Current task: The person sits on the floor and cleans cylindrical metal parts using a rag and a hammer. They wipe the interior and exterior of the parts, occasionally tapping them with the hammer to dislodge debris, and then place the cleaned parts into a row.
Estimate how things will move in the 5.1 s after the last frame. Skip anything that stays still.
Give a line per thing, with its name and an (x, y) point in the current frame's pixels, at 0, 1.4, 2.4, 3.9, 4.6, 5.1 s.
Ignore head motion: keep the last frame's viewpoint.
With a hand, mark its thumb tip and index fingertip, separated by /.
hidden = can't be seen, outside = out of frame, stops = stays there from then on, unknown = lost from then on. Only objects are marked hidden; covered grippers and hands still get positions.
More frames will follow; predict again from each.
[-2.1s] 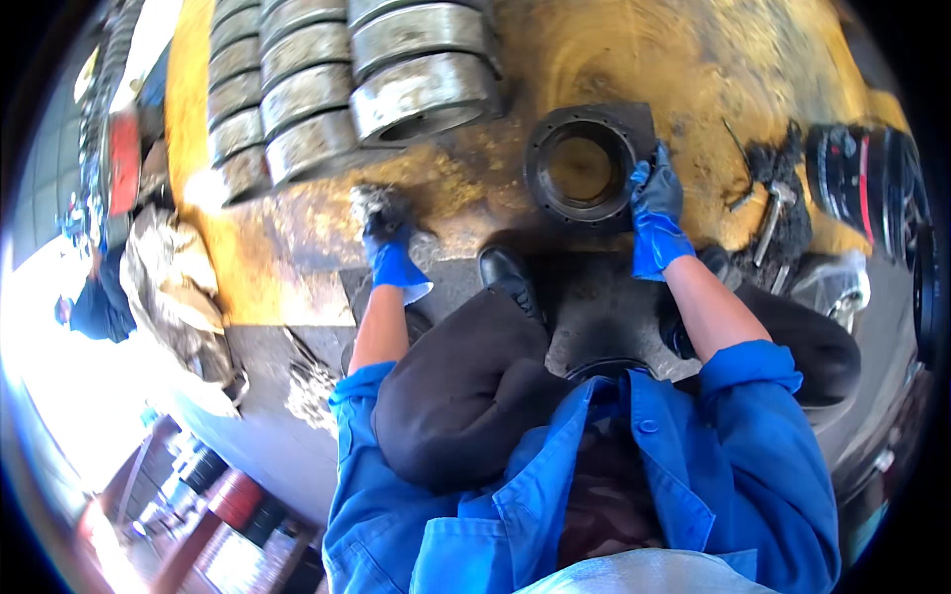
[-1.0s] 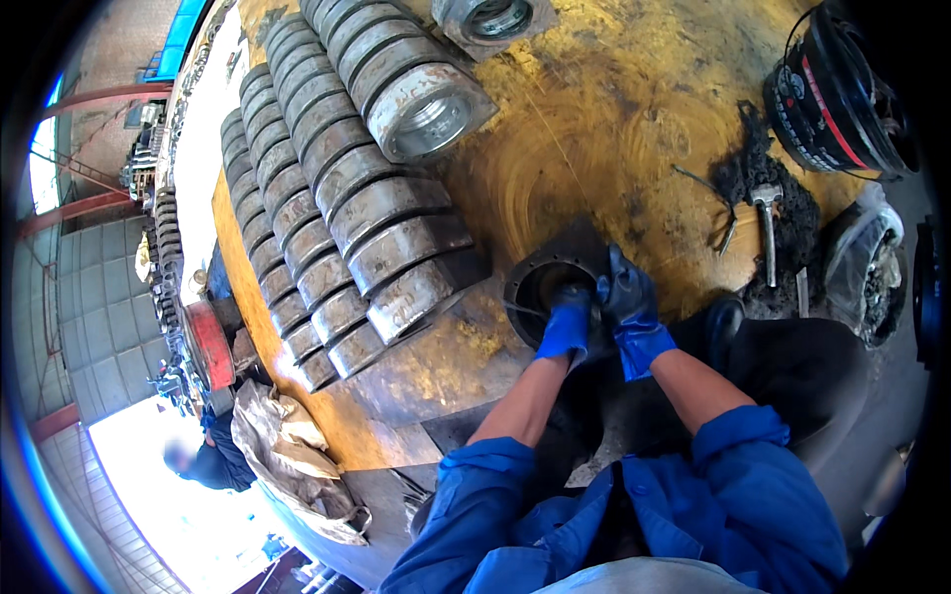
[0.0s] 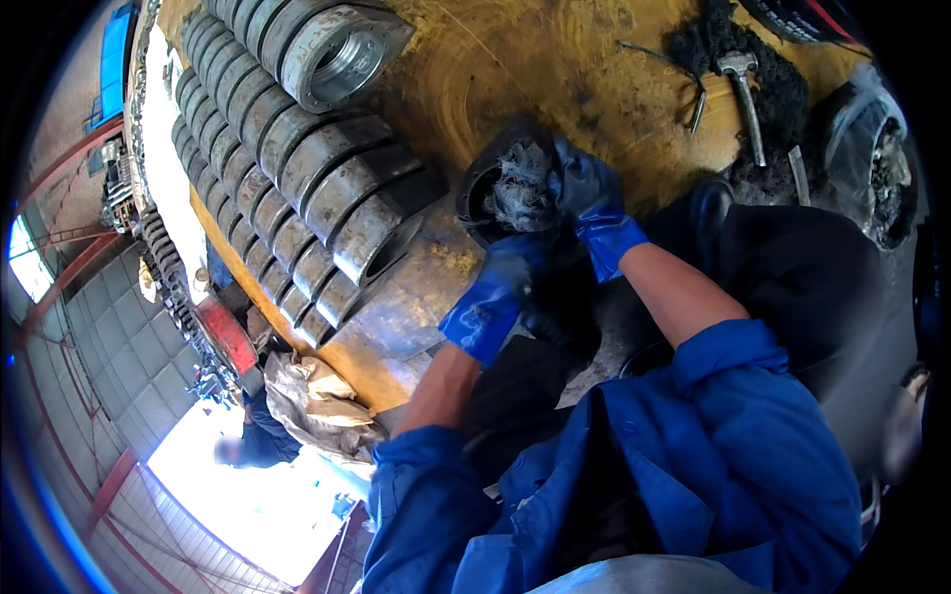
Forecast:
steel bearing housing with bolt holes: (508, 181) (511, 181) (519, 185) (517, 208) stops
dirty gray rag wad: (522, 190) (533, 201) (544, 205) (588, 222) (501, 194) (545, 180)
left hand: (534, 263)/(541, 247) (521, 192)/(511, 185) (554, 223)/(554, 209) (582, 223)/(589, 218) (519, 242)/(497, 230) (585, 213)/(559, 198)
right hand: (554, 174)/(558, 138) (559, 174)/(562, 139) (565, 172)/(568, 139) (645, 116)/(642, 110) (651, 94)/(646, 83) (564, 226)/(551, 199)

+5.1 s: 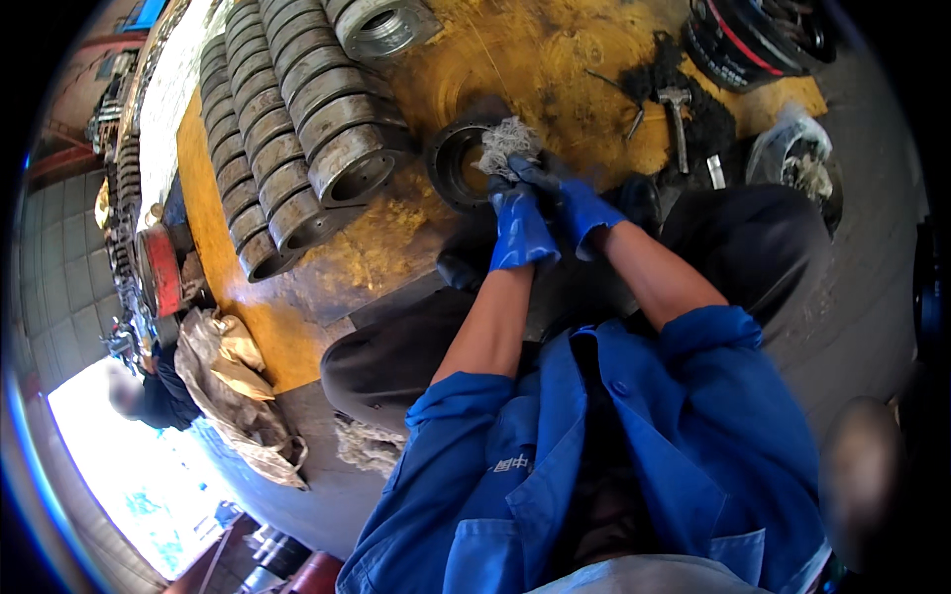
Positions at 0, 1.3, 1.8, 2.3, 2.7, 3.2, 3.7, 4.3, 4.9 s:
dirty gray rag wad: (508, 147) (478, 211) hidden hidden hidden hidden hidden hidden hidden
left hand: (536, 166)/(516, 159) (200, 181)/(208, 172) (194, 136)/(202, 137) (238, 110)/(240, 120) (256, 101)/(257, 113) (239, 136)/(233, 141) (230, 151)/(226, 146) (243, 150)/(240, 146) (266, 117)/(261, 108)
right hand: (518, 160)/(511, 145) (491, 210)/(473, 213) (489, 143)/(484, 142) (487, 149)/(487, 146) (487, 144)/(488, 142) (492, 141)/(495, 139) (496, 164)/(500, 160) (488, 163)/(490, 156) (485, 160)/(484, 150)

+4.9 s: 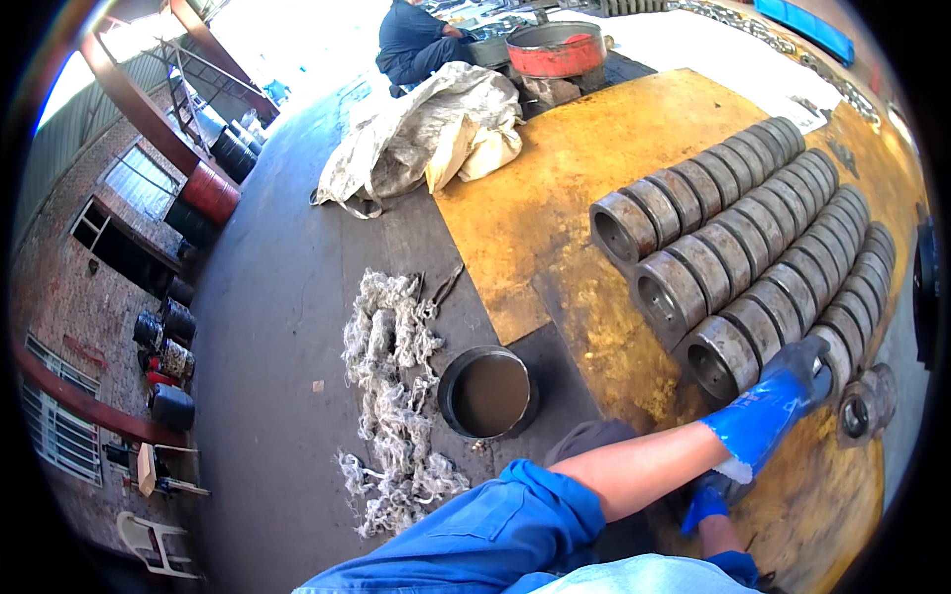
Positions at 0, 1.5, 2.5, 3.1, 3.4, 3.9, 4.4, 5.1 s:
steel bearing housing with bolt holes: (710, 487) (710, 487) (710, 487) (710, 487) (710, 487) (710, 487) (726, 505) (729, 500)
dirty gray rag wad: hidden (701, 509) (680, 455) (703, 511) (661, 449) (645, 350) (643, 382) (643, 382)
left hand: (821, 374)/(822, 353) (816, 368)/(814, 345) (821, 370)/(816, 345) (811, 383)/(820, 365) (802, 345)/(801, 327) (772, 311)/(760, 288) (692, 387)/(682, 387) (681, 449)/(681, 441)
right hand: (694, 462)/(700, 457) (705, 508)/(706, 498) (673, 453)/(668, 456) (703, 514)/(709, 504) (675, 462)/(676, 457) (716, 420)/(724, 410) (714, 516)/(715, 522) (718, 522)/(724, 523)

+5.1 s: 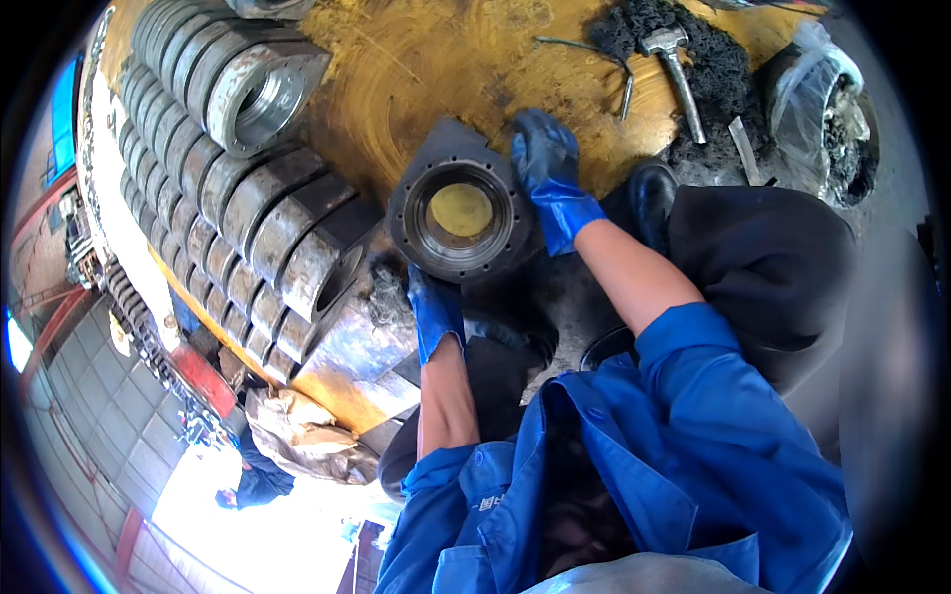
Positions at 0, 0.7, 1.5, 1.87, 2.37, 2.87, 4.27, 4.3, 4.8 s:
steel bearing housing with bolt holes: (461, 203) (487, 147) (504, 134) (504, 139) (499, 145) (502, 143) (464, 169) (467, 171) (370, 107)
left hand: (436, 257)/(432, 245) (484, 159)/(464, 181) (579, 197)/(591, 196) (588, 189)/(604, 173) (555, 200)/(565, 214) (558, 173)/(573, 139) (458, 196)/(451, 179) (465, 192)/(455, 175) (369, 127)/(377, 116)
right hand: (523, 138)/(525, 119) (519, 119)/(503, 93) (516, 105)/(531, 101) (524, 110)/(544, 106) (520, 115)/(539, 116) (516, 115)/(526, 130) (506, 134)/(491, 131) (509, 134)/(495, 130) (410, 87)/(415, 82)

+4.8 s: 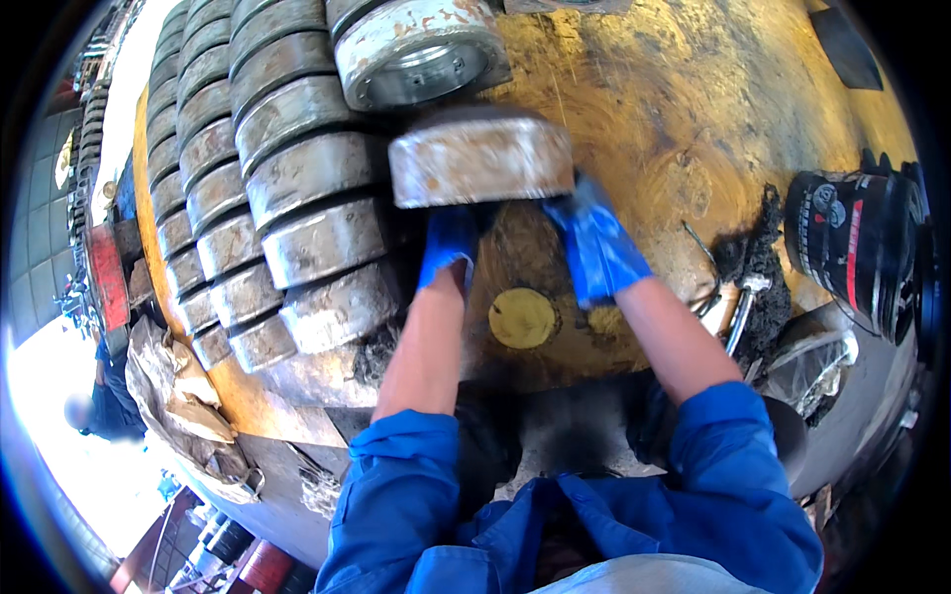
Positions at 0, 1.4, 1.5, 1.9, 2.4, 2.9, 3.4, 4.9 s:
steel bearing housing with bolt holes: (480, 157) (413, 101) (420, 106) (438, 107) (454, 124) stops
greasy gray steel bearing housing: hidden outside outside outside outside outside (611, 86) (626, 275)
left hand: (468, 178)/(477, 170) (361, 141)/(321, 130) (376, 148)/(329, 133) (424, 47)/(381, 25) (430, 42)/(393, 19) (436, 37)/(399, 17) (439, 34)/(404, 11) (317, 406)/(236, 351)
right hand: (538, 173)/(536, 165) (476, 130)/(486, 118) (480, 125)/(487, 114) (479, 125)/(496, 114) outside outside (680, 117)/(634, 92) (831, 349)/(816, 348)

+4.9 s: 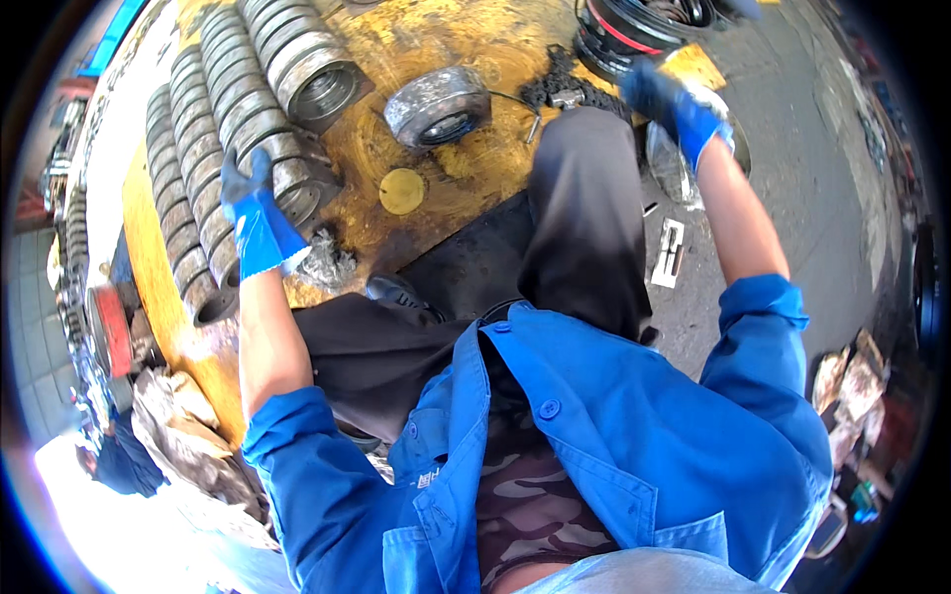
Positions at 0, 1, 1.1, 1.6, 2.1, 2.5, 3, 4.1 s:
flat metal scraper blade: hidden (601, 174) (624, 190) (614, 152) outside (512, 113) (507, 116) (464, 151)
thin metal pick rod: (649, 209) (611, 210) (631, 225) (654, 183) (638, 50) (542, 143) (527, 141) (445, 168)
left hand: (259, 147)/(228, 151) (220, 137)/(200, 138) (266, 102)/(248, 101) (273, 94)/(247, 93) unknown
right hand: (632, 72)/(624, 82) (611, 212)/(617, 214) (636, 223)/(641, 227) (644, 182)/(642, 182) outside (553, 123)/(540, 112) (546, 125)/(533, 113) (470, 155)/(463, 145)

